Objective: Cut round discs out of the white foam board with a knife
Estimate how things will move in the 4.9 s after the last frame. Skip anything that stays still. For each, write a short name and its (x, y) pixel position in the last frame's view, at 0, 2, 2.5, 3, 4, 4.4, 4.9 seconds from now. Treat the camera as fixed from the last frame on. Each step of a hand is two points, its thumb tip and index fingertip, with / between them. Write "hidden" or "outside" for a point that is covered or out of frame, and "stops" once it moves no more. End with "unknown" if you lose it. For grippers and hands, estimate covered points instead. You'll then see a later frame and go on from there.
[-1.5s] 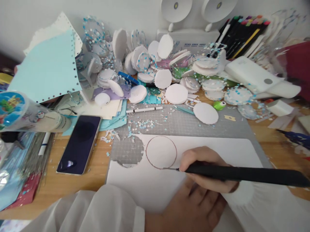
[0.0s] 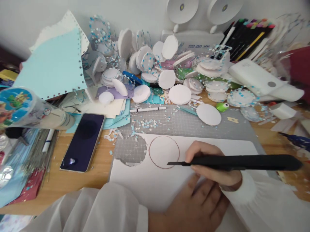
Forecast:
black utility knife: (235, 162) hidden (239, 166) (232, 152) (216, 140) (214, 143) (221, 152)
white foam board sheet: (184, 184) (184, 184) (184, 184) (185, 214) (178, 188) (175, 187) (175, 187)
left hand: outside/(226, 198) outside/(227, 199) outside/(226, 197) outside/(229, 205) (230, 225)/(230, 191) (233, 224)/(228, 194) (231, 227)/(227, 199)

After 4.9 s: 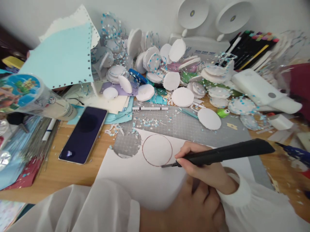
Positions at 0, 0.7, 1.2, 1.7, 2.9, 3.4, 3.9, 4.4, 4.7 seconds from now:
black utility knife: (220, 154) (217, 151) (215, 143) (216, 142) (217, 145) (213, 141) (214, 137) stops
right hand: (177, 159)/(179, 162) (179, 159)/(181, 159) (181, 149)/(186, 153) (182, 151)/(185, 154) (180, 156)/(183, 155) (176, 157)/(186, 150) (180, 149)/(191, 147) (180, 150)/(190, 147) (178, 155)/(188, 149)

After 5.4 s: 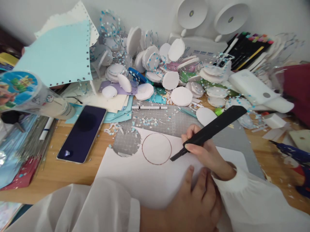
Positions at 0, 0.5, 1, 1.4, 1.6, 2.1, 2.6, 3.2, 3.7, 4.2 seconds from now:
black utility knife: (210, 131) (206, 129) (201, 127) (204, 126) (203, 126) (218, 132) (272, 143) (241, 160) (221, 158) (220, 167)
white foam board sheet: (171, 184) (171, 184) (171, 184) (171, 184) (171, 184) (171, 184) (176, 210) (181, 203) (176, 178) (174, 177)
left hand: (219, 222)/(220, 192) (220, 223)/(221, 193) (219, 223)/(221, 192) (219, 223)/(221, 192) (219, 223)/(221, 193) (222, 231)/(217, 190) outside/(228, 198) outside/(222, 188) (215, 203)/(215, 187) (221, 215)/(218, 186)
right hand: (182, 144)/(191, 140) (178, 147)/(185, 141) (180, 142)/(183, 138) (182, 140)/(186, 136) (181, 141)/(185, 137) (194, 129)/(204, 135) (246, 128)/(223, 128) (195, 142)/(198, 135) (182, 142)/(181, 139) (180, 144)/(178, 143)

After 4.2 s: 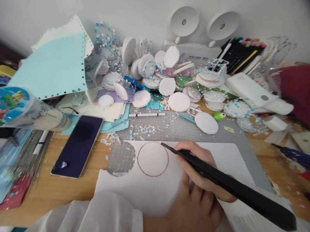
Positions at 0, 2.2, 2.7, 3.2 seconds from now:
black utility knife: (223, 180) (227, 197) (231, 197) (226, 201)
left hand: (228, 231)/(222, 197) outside/(223, 199) stops
right hand: (179, 154)/(177, 154) (179, 161)/(183, 166) (182, 162)/(186, 167) (181, 165)/(185, 168)

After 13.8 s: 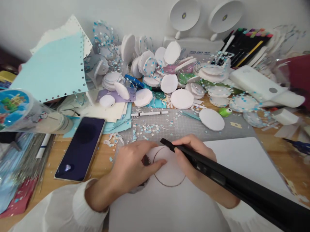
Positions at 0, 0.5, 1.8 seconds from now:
black utility knife: (232, 184) (227, 182) (269, 159)
left hand: (161, 160)/(159, 147) (162, 159)/(159, 148) (158, 153)/(163, 155)
right hand: (176, 150)/(175, 147) (173, 150)/(170, 146) (223, 139)/(221, 142)

